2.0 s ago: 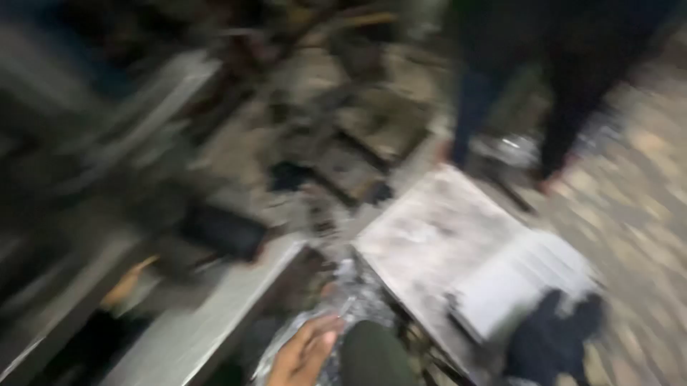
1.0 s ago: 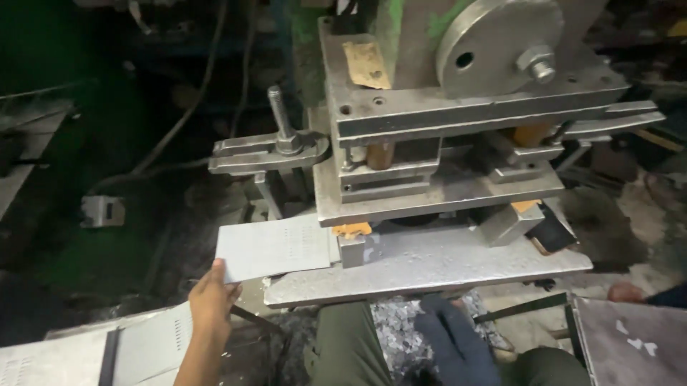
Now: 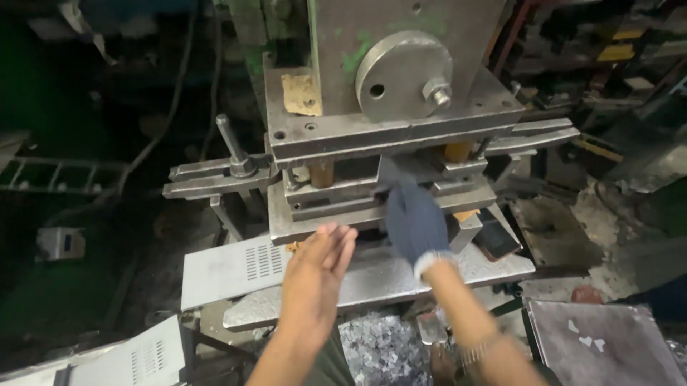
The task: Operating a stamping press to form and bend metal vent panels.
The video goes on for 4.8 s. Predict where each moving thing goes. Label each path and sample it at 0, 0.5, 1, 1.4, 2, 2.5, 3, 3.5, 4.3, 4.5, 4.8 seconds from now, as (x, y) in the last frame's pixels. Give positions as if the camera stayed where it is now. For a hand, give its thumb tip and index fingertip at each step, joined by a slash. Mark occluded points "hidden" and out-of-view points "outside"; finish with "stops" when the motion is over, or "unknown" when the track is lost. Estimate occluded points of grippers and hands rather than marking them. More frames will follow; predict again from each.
grey slotted metal vent panel: (395, 174) hidden hidden hidden (374, 225) (370, 283) (376, 264) stops
grey slotted metal vent panel: (236, 269) (236, 269) (229, 271) (229, 269) (170, 297) (365, 234) (419, 177) (370, 215) hidden hidden hidden
left hand: (318, 231)/(337, 229) (170, 288)/(172, 284) (171, 297)/(182, 306) (171, 296)/(180, 304) (99, 333)/(114, 334) (283, 259)/(299, 260) (285, 259)/(301, 253) (180, 292)/(184, 287) (214, 273)/(193, 283) stops
right hand: (395, 193)/(397, 196) (391, 170)/(400, 181) (384, 173)/(393, 179) (388, 175)/(394, 180) (407, 254)/(399, 254) (409, 284)/(404, 286) (373, 190)/(373, 191) (416, 216)/(403, 211) (394, 172)/(399, 178) (392, 173)/(400, 180) (388, 174)/(394, 181)

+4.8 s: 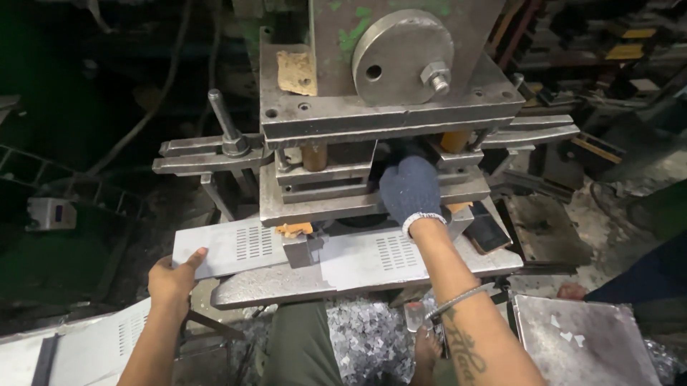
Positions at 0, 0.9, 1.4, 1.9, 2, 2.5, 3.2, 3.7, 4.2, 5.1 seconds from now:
grey slotted metal vent panel: hidden hidden hidden hidden hidden hidden (359, 181) (375, 248) (375, 257) (375, 257)
grey slotted metal vent panel: (229, 248) (229, 248) (229, 248) (222, 247) (221, 248) (185, 261) (170, 271) (212, 203) (389, 209) hidden
left hand: (203, 251)/(185, 259) (203, 249)/(185, 257) (195, 253)/(180, 259) (165, 271)/(170, 272) (162, 269)/(170, 274) (118, 297)/(128, 299) (94, 311)/(111, 311) (159, 278)/(168, 274) (302, 239)/(314, 236) (164, 254)/(165, 251)
right hand: (392, 167)/(398, 175) (391, 166)/(385, 176) (389, 167)/(381, 171) (397, 174)/(397, 173) (395, 178)/(399, 176) (387, 171)/(385, 174) (388, 193)/(386, 185) (398, 268)/(387, 275) (382, 277)/(377, 264) (382, 171)/(389, 177)

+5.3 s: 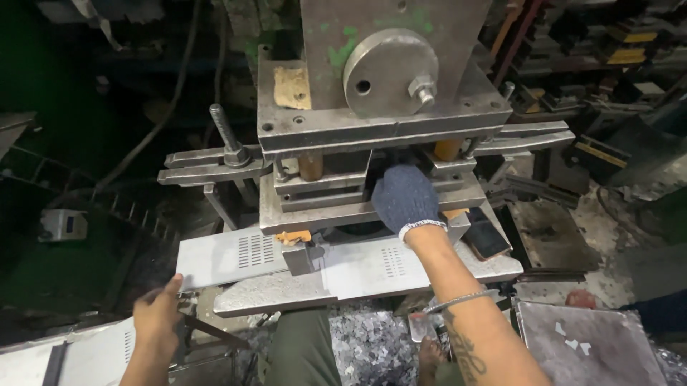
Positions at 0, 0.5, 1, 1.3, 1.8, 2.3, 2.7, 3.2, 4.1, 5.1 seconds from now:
grey slotted metal vent panel: (231, 257) (225, 257) (236, 264) (382, 213) hidden hidden hidden (379, 243) (375, 264) (375, 264)
grey slotted metal vent panel: hidden hidden hidden (228, 258) (228, 258) (228, 258) (229, 256) (163, 277) hidden hidden
left hand: (173, 278)/(165, 287) (167, 286)/(173, 289) (156, 283)/(175, 284) (306, 231)/(322, 234) (272, 267)/(289, 265) (188, 283)/(185, 281) (173, 278)/(180, 285) (79, 303)/(96, 313) (260, 255)/(280, 255) (172, 278)/(178, 286)
right hand: (382, 184)/(389, 189) (393, 188)/(395, 191) (405, 280)/(391, 280) (386, 263)/(385, 263) (389, 177)/(396, 186) (381, 180)/(388, 189) (388, 173)/(389, 183) (405, 270)/(390, 274) (387, 175)/(393, 184) (389, 186)/(391, 185)

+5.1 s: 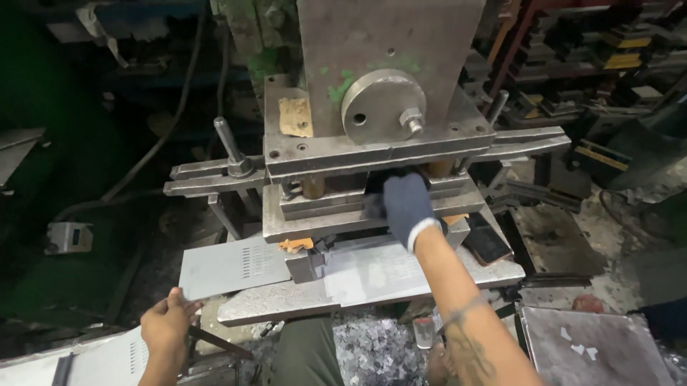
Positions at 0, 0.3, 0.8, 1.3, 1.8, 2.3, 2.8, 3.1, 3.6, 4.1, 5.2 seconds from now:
grey slotted metal vent panel: hidden (373, 201) (408, 263) (375, 267) (375, 267) (375, 267) (375, 267) (375, 267) (375, 267) hidden hidden
grey slotted metal vent panel: (235, 268) (217, 271) (306, 261) hidden hidden hidden hidden hidden (367, 200) (372, 279) (380, 267)
grey slotted metal vent panel: hidden hidden (223, 262) (223, 262) (223, 262) (223, 262) (234, 264) (229, 264) (200, 292) (358, 228) hidden
left hand: (176, 288)/(182, 296) (151, 292)/(154, 306) (214, 277)/(235, 279) (292, 236)/(309, 233) (194, 286)/(209, 283) (195, 285)/(209, 282) (182, 286)/(183, 293) (169, 289)/(178, 297) (135, 334)/(143, 334) (290, 253)/(303, 254) (176, 293)/(171, 295)
right hand: (390, 193)/(391, 191) (394, 215)/(383, 221) (398, 285)/(390, 288) (377, 184)/(382, 191) (389, 182)/(396, 189) (386, 179)/(388, 195) (386, 180)/(393, 186) (387, 182)/(387, 193) (388, 223)/(381, 225) (394, 290)/(386, 286) (384, 182)/(391, 188)

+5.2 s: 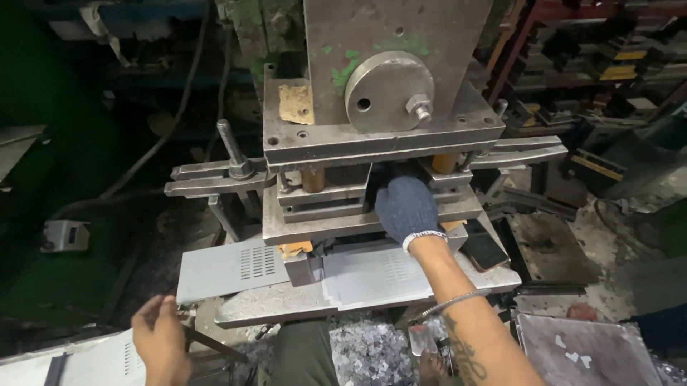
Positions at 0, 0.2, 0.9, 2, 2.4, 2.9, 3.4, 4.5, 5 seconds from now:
grey slotted metal vent panel: hidden hidden (376, 258) (371, 276) (371, 276) (371, 276) (371, 276) hidden hidden
grey slotted metal vent panel: (233, 269) (236, 270) (214, 282) (381, 208) hidden hidden hidden (374, 281) (374, 281)
left hand: (172, 299)/(167, 301) (176, 293)/(175, 298) (160, 308)/(165, 320) (312, 226)/(331, 227) (229, 284)/(238, 280) (168, 312)/(174, 319) (158, 332)/(162, 331) (307, 241)/(323, 239) (151, 313)/(163, 308)
right hand: (384, 191)/(391, 197) (385, 192)/(392, 198) (409, 281)/(391, 290) (380, 231)/(375, 229) (386, 187)/(391, 196) (383, 193)/(389, 202) (393, 194)/(395, 196) (383, 194)/(387, 197) (382, 193)/(389, 201)

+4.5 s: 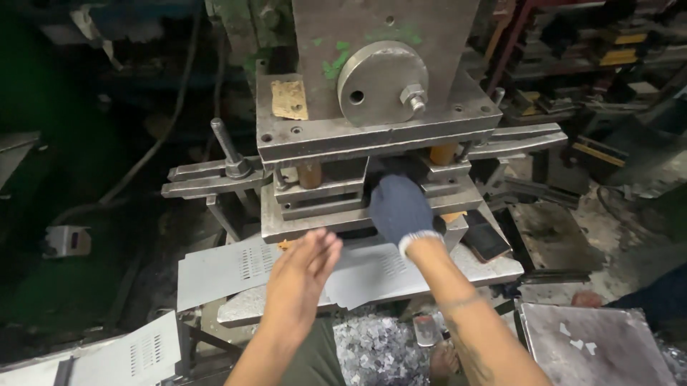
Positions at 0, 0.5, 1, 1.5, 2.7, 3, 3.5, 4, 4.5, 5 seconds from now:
grey slotted metal vent panel: hidden hidden hidden (382, 229) (373, 273) (373, 273) (373, 273) (373, 273) hidden hidden
grey slotted metal vent panel: (227, 274) (227, 274) (225, 270) (183, 294) hidden hidden hidden hidden (383, 257) (360, 285)
grey slotted metal vent panel: hidden hidden hidden (234, 262) (234, 262) (234, 262) (234, 264) (228, 271) (168, 296) (368, 219)
left hand: (305, 237)/(320, 235) (153, 316)/(165, 311) (173, 307)/(180, 312) (114, 340)/(123, 343) (305, 222)/(328, 225) (233, 296)/(251, 294) (182, 288)/(181, 297) (174, 305)/(185, 314) (94, 332)/(105, 343) (305, 244)/(321, 248)
right hand: (379, 188)/(383, 190) (378, 187)/(386, 195) (389, 187)/(392, 190) (406, 264)/(392, 268) (372, 190)/(377, 191) (382, 183)/(388, 191) (378, 186)/(386, 193) (383, 189)/(388, 193) (401, 290)/(389, 286) (397, 271)/(392, 268)

